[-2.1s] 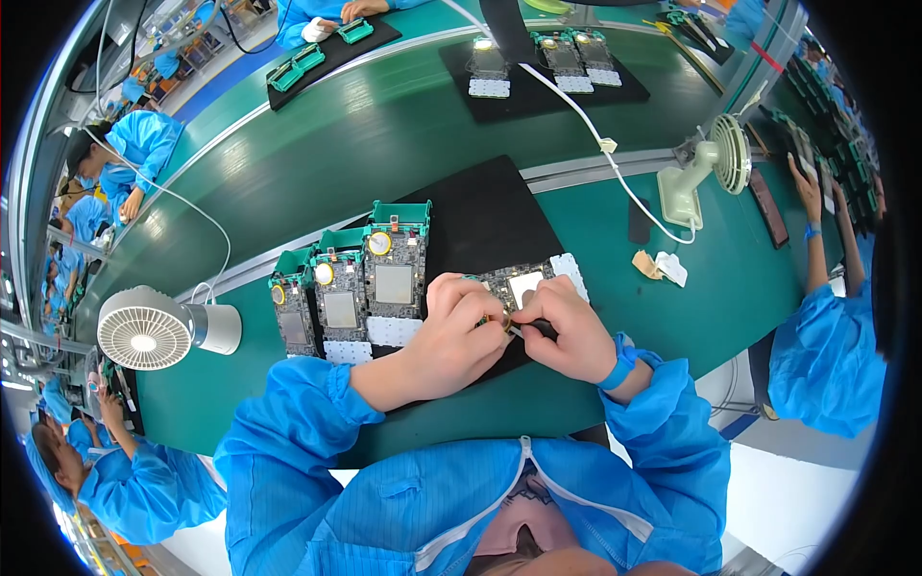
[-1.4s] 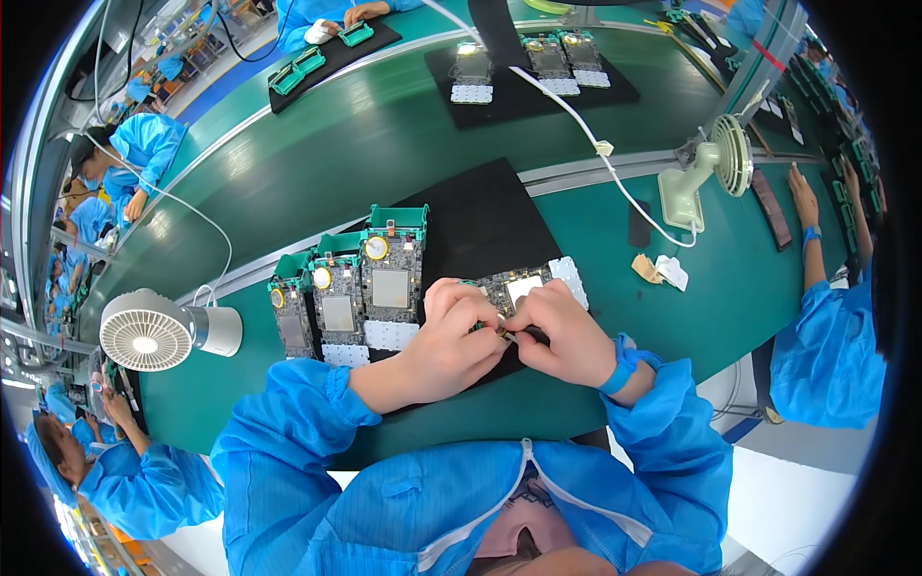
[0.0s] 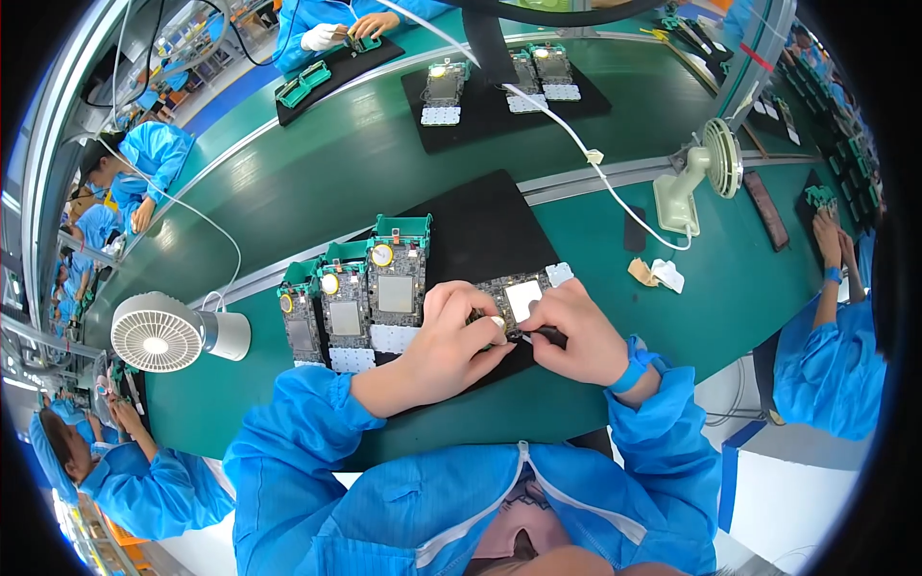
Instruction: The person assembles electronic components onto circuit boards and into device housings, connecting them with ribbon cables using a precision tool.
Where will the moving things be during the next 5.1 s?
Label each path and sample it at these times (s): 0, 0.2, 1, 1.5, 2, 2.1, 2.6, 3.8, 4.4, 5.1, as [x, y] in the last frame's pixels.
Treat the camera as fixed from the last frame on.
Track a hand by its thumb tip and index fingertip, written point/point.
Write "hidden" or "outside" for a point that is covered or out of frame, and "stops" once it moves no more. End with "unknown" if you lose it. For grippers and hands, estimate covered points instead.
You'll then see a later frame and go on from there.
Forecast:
black hand tool with white tip: [545, 336] [543, 331] [541, 321] [586, 279] [584, 270] [573, 268] [520, 301] [519, 324] [513, 331] [593, 261]
circuit board with green housing: [511, 300] [508, 299] [509, 296] [514, 304] [514, 293] [510, 292] [502, 286] [502, 288] [500, 291] [491, 280]
left hand: [501, 351]/[493, 344] [501, 349]/[496, 338] [497, 346]/[511, 334] [507, 347]/[511, 274] [463, 312]/[472, 244] [468, 329]/[457, 275] [509, 315]/[514, 296] [499, 315]/[501, 294] [502, 329]/[498, 304] [488, 331]/[473, 284]
right hand: [539, 335]/[533, 327] [535, 335]/[530, 325] [531, 331]/[528, 316] [558, 281]/[554, 263] [574, 275]/[569, 253] [566, 273]/[566, 241] [512, 310]/[516, 290] [537, 356]/[512, 343] [530, 357]/[510, 345] [600, 262]/[590, 249]

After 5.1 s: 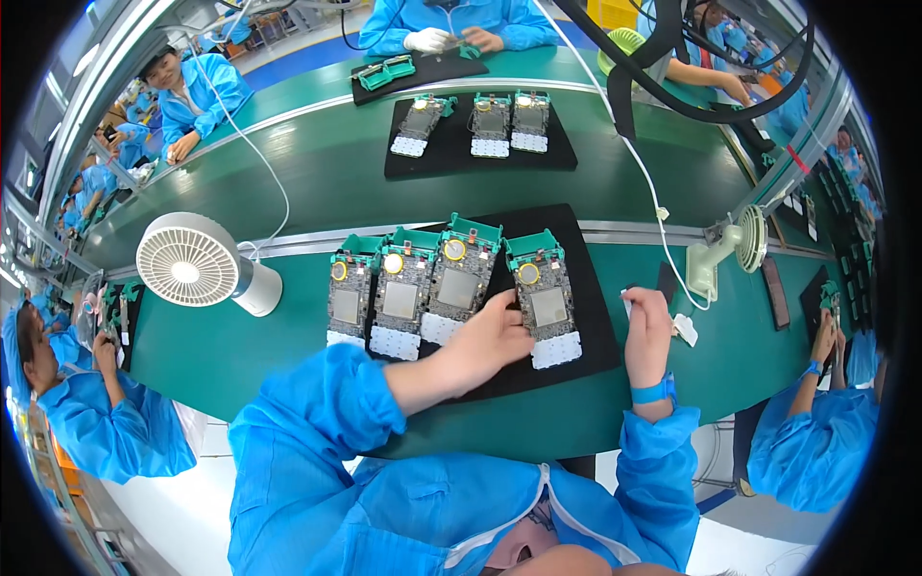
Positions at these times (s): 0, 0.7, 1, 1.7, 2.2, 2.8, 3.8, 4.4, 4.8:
black hand tool with white tip: [628, 304] [626, 296] [625, 294] [630, 295] [547, 385] [497, 409] [465, 434] [474, 433] [487, 429]
black foam mat: [486, 307] [486, 307] [486, 307] [470, 317] [468, 307] [451, 307] [471, 274] [315, 397] [315, 397]
black foam mat: [475, 138] [475, 138] [475, 138] [475, 138] [475, 138] [475, 138] [475, 138] [475, 138] [353, 196]
circuit board with green housing: [545, 298] [516, 299] stops
left hand: [529, 344]/[519, 299] [330, 313]/[336, 314] [341, 300]/[343, 302] [361, 302]/[361, 298] [374, 274]/[372, 260] [402, 246]/[401, 234] [468, 201]/[468, 195] [387, 296]/[372, 259] [363, 264]/[352, 242]
right hand: [634, 306]/[628, 293] [608, 300]/[618, 300] [614, 291]/[622, 293] [620, 292]/[622, 286] [539, 380]/[536, 371] [489, 409]/[487, 400] [462, 437]/[460, 429] [469, 435]/[467, 428] [482, 431]/[481, 425]

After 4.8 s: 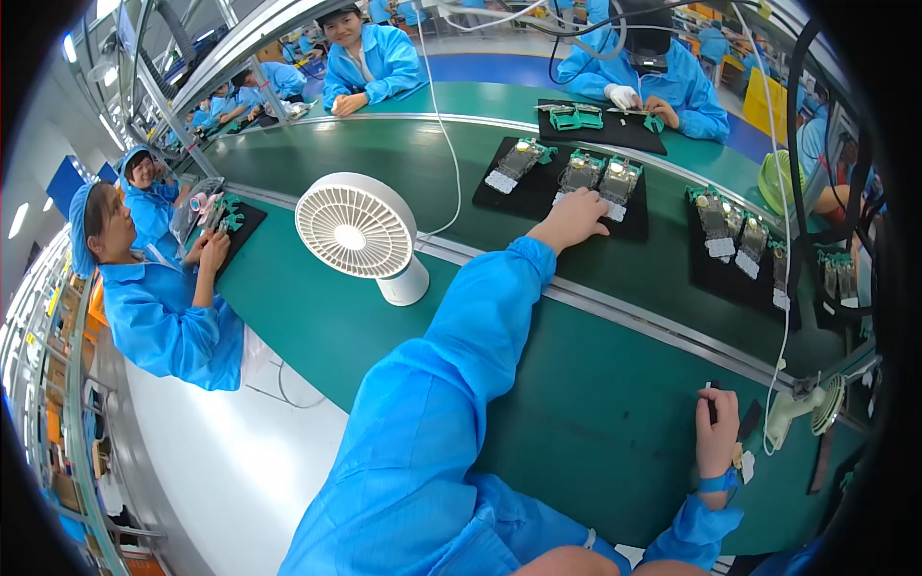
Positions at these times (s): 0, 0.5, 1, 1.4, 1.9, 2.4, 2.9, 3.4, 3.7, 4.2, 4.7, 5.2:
black hand tool with white tip: [712, 403] [714, 412] [711, 410] hidden hidden hidden hidden [734, 407] [720, 361] [644, 397] [662, 409] [665, 404]
black foam mat: [559, 192] [558, 190] [572, 256] [599, 337] [636, 371] [627, 390] stops
circuit board with green housing: [517, 164] [517, 164] [517, 164] [517, 164] [592, 331] [587, 370] [582, 376] [575, 377] [601, 387] [601, 376] [634, 373] [633, 377]
circuit board with green housing: [579, 176] [579, 176] [579, 176] [579, 176] [579, 176] [579, 176] [579, 176] [579, 176] [579, 176] [669, 391] [684, 390] [685, 391]
circuit board with green housing: [618, 186] [618, 186] [618, 186] [618, 186] [618, 186] [618, 186] [618, 186] [718, 403] [713, 393] stops
left hand: [608, 238]/[603, 215] [605, 228]/[600, 225] [609, 325]/[609, 313] [625, 438]/[639, 421] [583, 395]/[596, 371] [559, 347]/[564, 335] [559, 348]/[567, 341] [568, 358]/[563, 341] [590, 371]/[580, 362] [588, 362]/[572, 354] [603, 366]/[594, 350] [599, 371]/[594, 355]
right hand: [706, 405]/[707, 399] [707, 414]/[708, 407] [707, 410]/[704, 407] [713, 405]/[695, 400] [722, 445]/[721, 419] [740, 427]/[744, 437] [750, 429]/[746, 437] [703, 421]/[739, 389] [691, 392]/[710, 363] [637, 412]/[649, 390] [653, 413]/[667, 385] [658, 421]/[672, 391]

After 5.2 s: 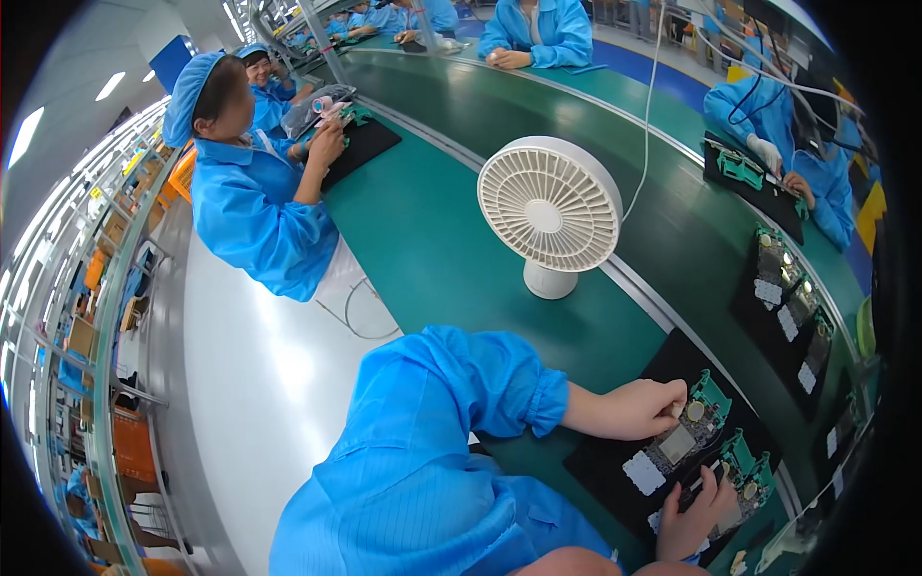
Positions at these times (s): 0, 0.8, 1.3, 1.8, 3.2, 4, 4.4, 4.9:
black hand tool with white tip: [702, 480] hidden hidden hidden [665, 493] [666, 485] [662, 486] [656, 484]
circuit board with green housing: [725, 478] [705, 490] [705, 490] [710, 482] [748, 473] stops
circuit board with green housing: [752, 494] [737, 506] [748, 505] stops
left hand: [669, 425]/[673, 408] [670, 426]/[673, 409] [670, 428]/[673, 411] [668, 433]/[676, 413] [644, 448]/[650, 432] [632, 459]/[644, 447] stops
right hand: [688, 491]/[713, 471] [772, 484]/[788, 473] [777, 485]/[790, 471] [699, 483]/[752, 453] [654, 497]/[676, 475] [655, 487]/[675, 471] [652, 487]/[673, 472] [647, 484]/[666, 469]

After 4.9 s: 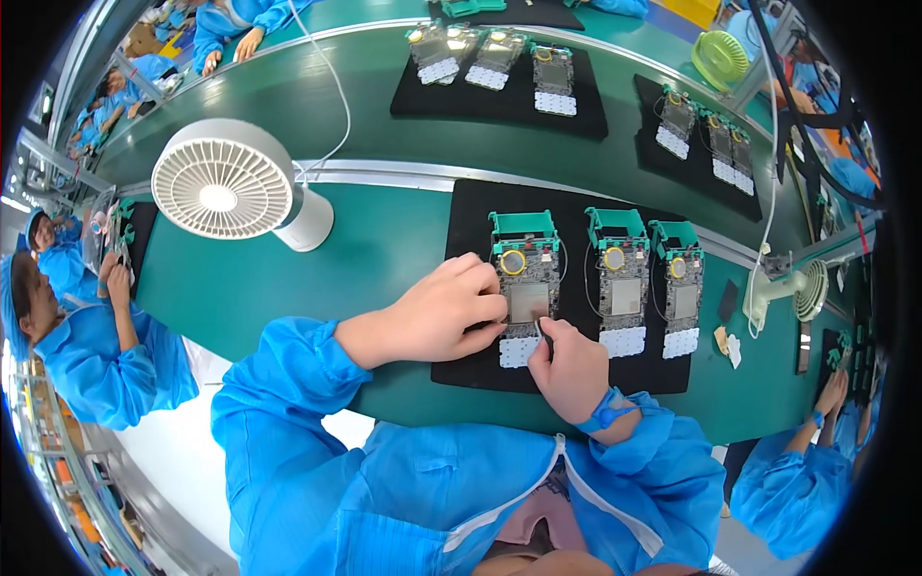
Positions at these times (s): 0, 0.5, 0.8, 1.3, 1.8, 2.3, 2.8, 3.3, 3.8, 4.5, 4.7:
black hand tool with white tip: [546, 338] [546, 336] [593, 320] [609, 325] [588, 281] [600, 275] [597, 287] [602, 277] [643, 280] [668, 273] [639, 294]
circuit board with green housing: [527, 289] [525, 289] [529, 288] [567, 288] [557, 313] [571, 319] [579, 321] [586, 324] [597, 321] [608, 321] [616, 322]
left hand: [499, 330]/[492, 320] [494, 329]/[483, 323] [492, 312]/[476, 304] [511, 275]/[557, 220] [528, 294]/[569, 262] [545, 303]/[580, 267] [551, 302]/[584, 267] [558, 302]/[590, 267] [581, 304]/[602, 273] [577, 307]/[618, 267] [586, 300]/[621, 271]
right hand: [538, 343]/[543, 319] [540, 345]/[543, 320] [582, 324]/[589, 298] [576, 337]/[594, 340] [559, 305]/[586, 285] [578, 315]/[597, 291] [579, 319]/[590, 311] [593, 316]/[598, 302] [636, 296]/[635, 261] [660, 284]/[658, 266] [620, 334]/[627, 312]

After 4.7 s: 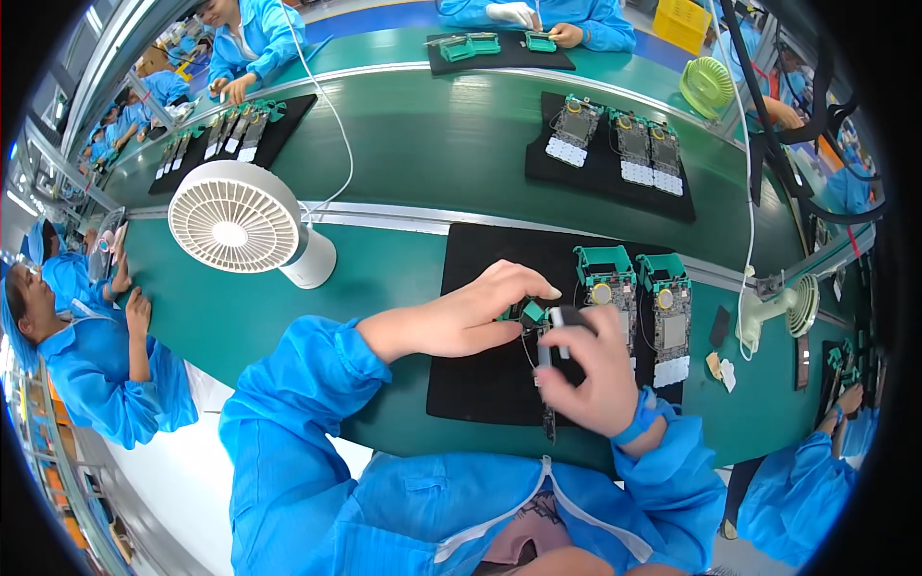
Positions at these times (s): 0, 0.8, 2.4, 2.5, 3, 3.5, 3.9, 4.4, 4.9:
black hand tool with white tip: [569, 323] [587, 306] [562, 343] [564, 346] [566, 349] [575, 356] [578, 360] [578, 370] [578, 339]
circuit board with green housing: [545, 354] [561, 361] [543, 349] [546, 350] [549, 346] [556, 343] stops
left hand: [514, 332]/[551, 300] [541, 340]/[566, 315] [518, 382]/[542, 332] [523, 382]/[545, 336] [525, 387]/[533, 384] [536, 381]/[538, 378] [540, 381]/[544, 375] [537, 383]/[543, 378] [543, 382]/[550, 374]
right hand: [550, 367]/[554, 342] [575, 335]/[587, 337] [543, 381]/[551, 372] [545, 383]/[554, 374] [551, 386]/[555, 379] [569, 363]/[568, 336] [572, 366]/[570, 349] [571, 374]/[567, 361] [560, 382]/[567, 367]

